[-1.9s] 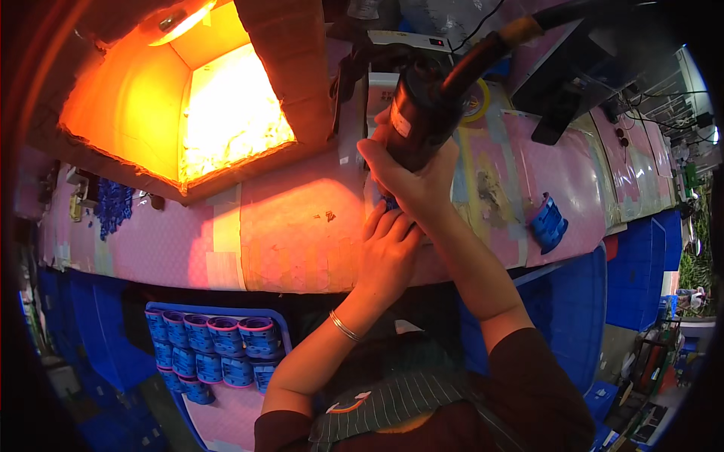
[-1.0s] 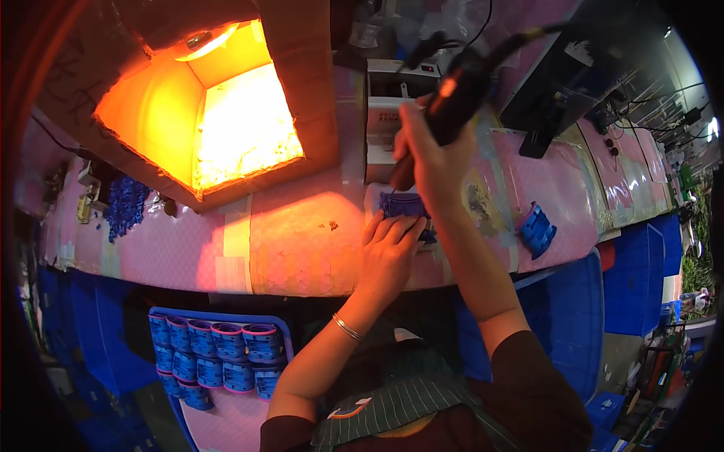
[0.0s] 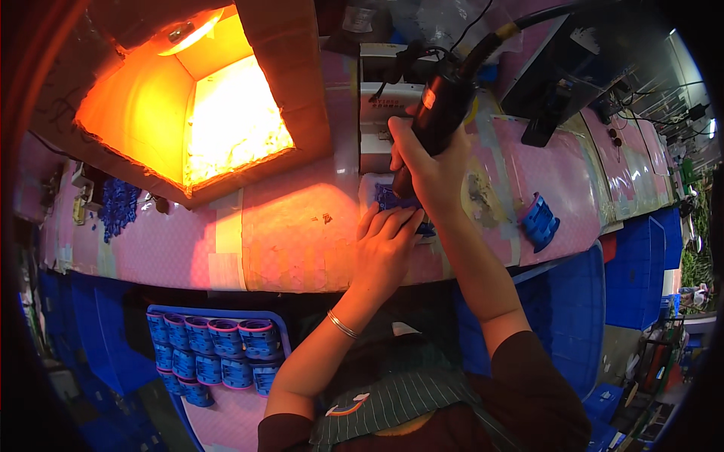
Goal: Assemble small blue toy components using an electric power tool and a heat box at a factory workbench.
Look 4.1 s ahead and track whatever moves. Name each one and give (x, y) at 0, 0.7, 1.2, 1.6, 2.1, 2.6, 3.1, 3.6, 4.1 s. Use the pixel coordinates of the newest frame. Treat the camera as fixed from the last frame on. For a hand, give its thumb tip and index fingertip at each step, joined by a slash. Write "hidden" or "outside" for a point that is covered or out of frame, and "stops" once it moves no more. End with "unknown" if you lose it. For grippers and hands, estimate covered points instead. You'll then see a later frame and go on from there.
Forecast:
black electric screwdriver: (436, 119) (431, 133) (508, 118) (502, 120) stops
blue toy shell with pink rim: (540, 223) (540, 223) (540, 223) (536, 222) (502, 210) (405, 206) (404, 206) (401, 204) (283, 295)
left hand: (414, 238)/(419, 212) (411, 235)/(413, 217) (408, 234)/(415, 210) (408, 237)/(414, 211) (397, 240)/(405, 227) (364, 236)/(363, 219) (387, 244)/(391, 217) (376, 242)/(386, 214) (286, 318)/(257, 288)
right hand: (394, 121)/(405, 110) (380, 144)/(400, 128) (495, 101)/(502, 104) (537, 232)/(537, 181) (501, 235)/(522, 184) (416, 236)/(412, 174) (413, 236)/(415, 174) (409, 236)/(405, 176) (350, 326)/(330, 277)

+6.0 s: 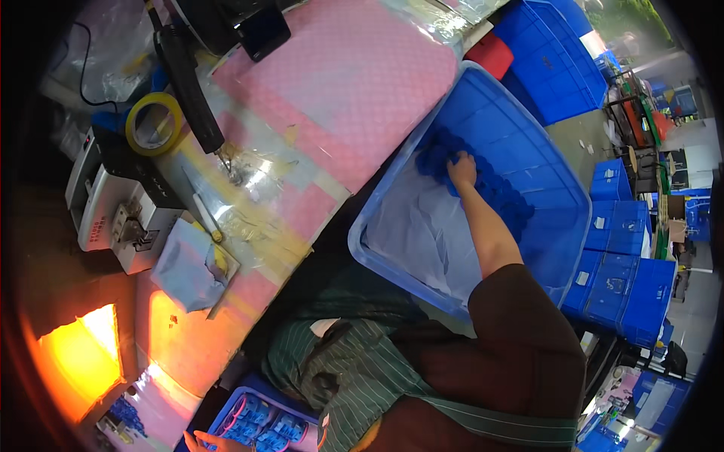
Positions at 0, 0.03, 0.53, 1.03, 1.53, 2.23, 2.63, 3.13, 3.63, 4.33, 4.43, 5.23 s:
black electric screwdriver: (190, 90) (190, 90) (190, 90) (190, 90) (190, 90) (190, 90) (190, 90) (190, 90) (190, 90) (190, 90) (190, 90) (47, 235)
blue toy shell half with purple interior: hidden hidden hidden hidden hidden hidden (234, 242) (234, 330) (167, 350) (166, 294) stops
blue toy shell with pink rim: hidden hidden hidden (490, 104) (298, 136) (281, 159) (246, 236) (250, 319) (358, 136) (309, 132) stops
left hand: (191, 428)/(184, 431) (191, 430)/(182, 431) (124, 379)/(115, 372) (82, 276)/(80, 269) (77, 302)/(76, 304) (194, 265)/(188, 266) (194, 286)/(176, 273) (278, 327)/(214, 315) (195, 345)/(132, 348) (220, 293)/(161, 291) (231, 291)/(185, 280) (227, 277)/(202, 261)
right hand: (444, 161)/(456, 154) (440, 159)/(452, 153) (439, 155)/(450, 145) (520, 102)/(520, 96) (325, 110)/(326, 93) (310, 173)/(266, 119) (256, 253)/(216, 175) (230, 334)/(203, 257) (352, 99)/(351, 70) (201, 118)/(204, 65) (194, 98)/(211, 46) (54, 225)/(56, 193)

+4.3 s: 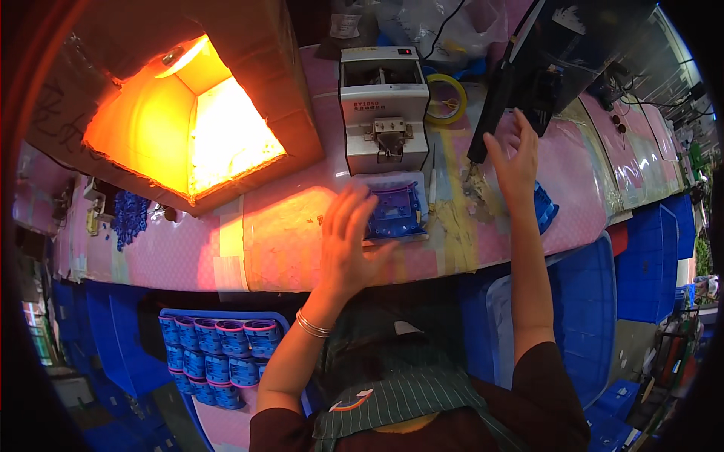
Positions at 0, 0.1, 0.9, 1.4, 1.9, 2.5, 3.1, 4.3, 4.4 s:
black electric screwdriver: (491, 113) (491, 113) (439, 70) (401, 88) (378, 116) (387, 110) (406, 68) (420, 125) (430, 119)
left hand: (391, 241)/(372, 195) (406, 248)/(401, 210) (408, 237)/(409, 210) stops
right hand: (487, 136)/(513, 111) (484, 117)/(514, 100) (399, 61)/(417, 53) (360, 97)/(379, 82) (339, 140)/(354, 118) (345, 126)/(363, 113) (369, 71)/(389, 62) (379, 134)/(397, 122) (390, 127)/(407, 119)

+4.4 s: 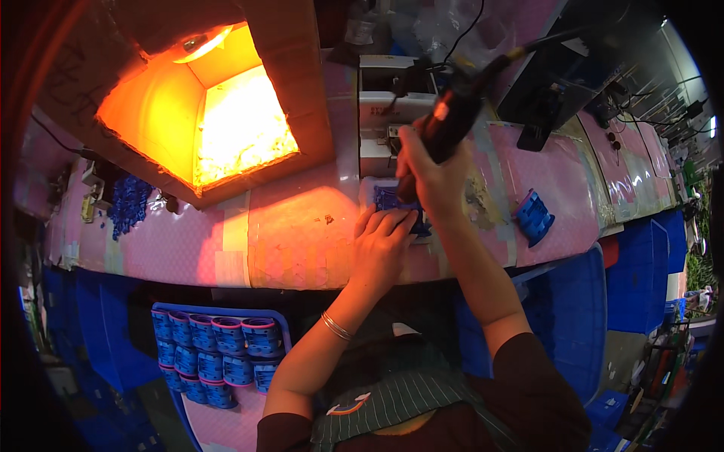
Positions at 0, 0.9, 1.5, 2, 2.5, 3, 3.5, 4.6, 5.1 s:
black electric screwdriver: (443, 127) (505, 141) stops
blue toy shell with pink rim: (533, 218) (534, 228) (463, 207) (399, 206) (401, 205) (395, 207) (243, 329) (248, 400) hidden
left hand: (409, 237)/(413, 213) (405, 238)/(411, 213) (392, 235)/(399, 217) (369, 217)/(364, 197) (391, 217)/(363, 185) (391, 220)/(349, 179) (245, 357)/(225, 328) (230, 413)/(219, 413) (225, 169)/(223, 157)
right hand: (405, 132)/(421, 125) (529, 262)/(526, 199) (460, 236)/(480, 171) (401, 233)/(402, 169) (403, 237)/(405, 170) (402, 236)/(407, 176) (357, 374)/(317, 319) (524, 418)/(498, 408) (610, 242)/(575, 283)

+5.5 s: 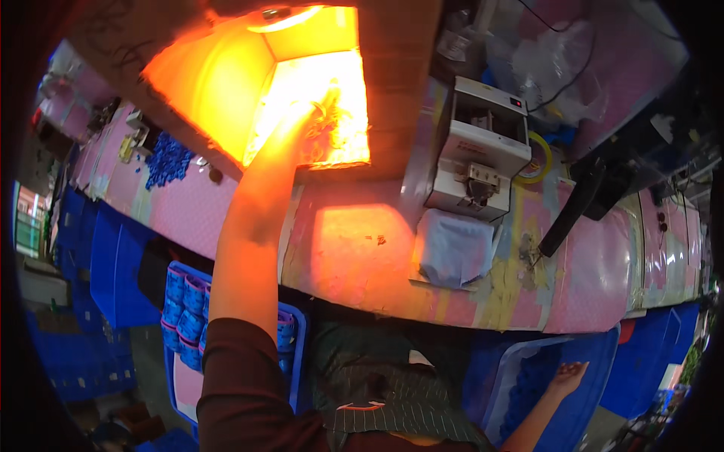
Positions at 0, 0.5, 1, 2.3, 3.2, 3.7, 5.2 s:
black electric screwdriver: (572, 208) (572, 208) (572, 208) (572, 208) (572, 208) (572, 208) (574, 177)
blue toy shell half with purple interior: hidden hidden hidden hidden (556, 293) (487, 325) (456, 247)
blue toy shell with pink rim: hidden hidden hidden (566, 271) (558, 289) (488, 315) (577, 292)
small yellow plastic piece: hidden hidden hidden (328, 239) (402, 240) (449, 239) hidden
left hand: (353, 89)/(352, 82) (555, 240)/(558, 236) (463, 101)/(463, 95) (332, 231)/(329, 225) (439, 238)/(441, 234) (461, 336)/(500, 296) (455, 273)/(465, 257)
right hand: (589, 363)/(576, 365) (524, 366)/(530, 368) (529, 353)/(537, 362) (578, 279)/(591, 266) (537, 297)/(576, 256) (482, 314)/(500, 257) (548, 158)/(560, 155)

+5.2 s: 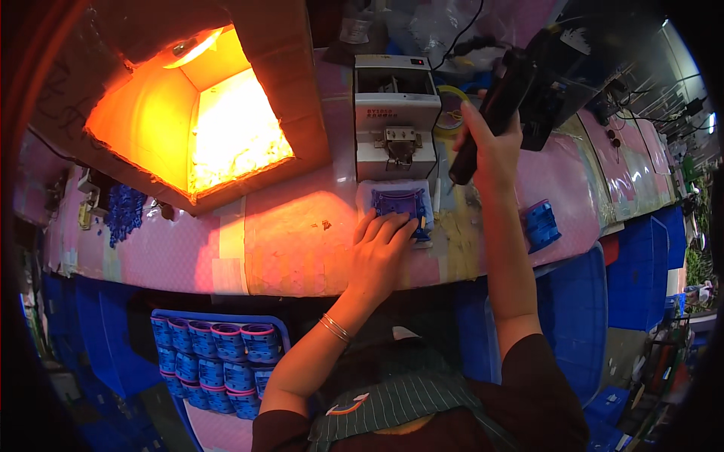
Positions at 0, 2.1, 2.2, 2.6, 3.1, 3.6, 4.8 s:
black electric screwdriver: (493, 115) (431, 154) (429, 155) (478, 126) (445, 154) (495, 153) (454, 147)
right hand: (461, 105)/(475, 99) (381, 171)/(397, 146) (379, 172)/(396, 147) (431, 120)/(438, 108) (402, 157)/(417, 127) (461, 147)/(464, 108) (393, 158)/(408, 116)

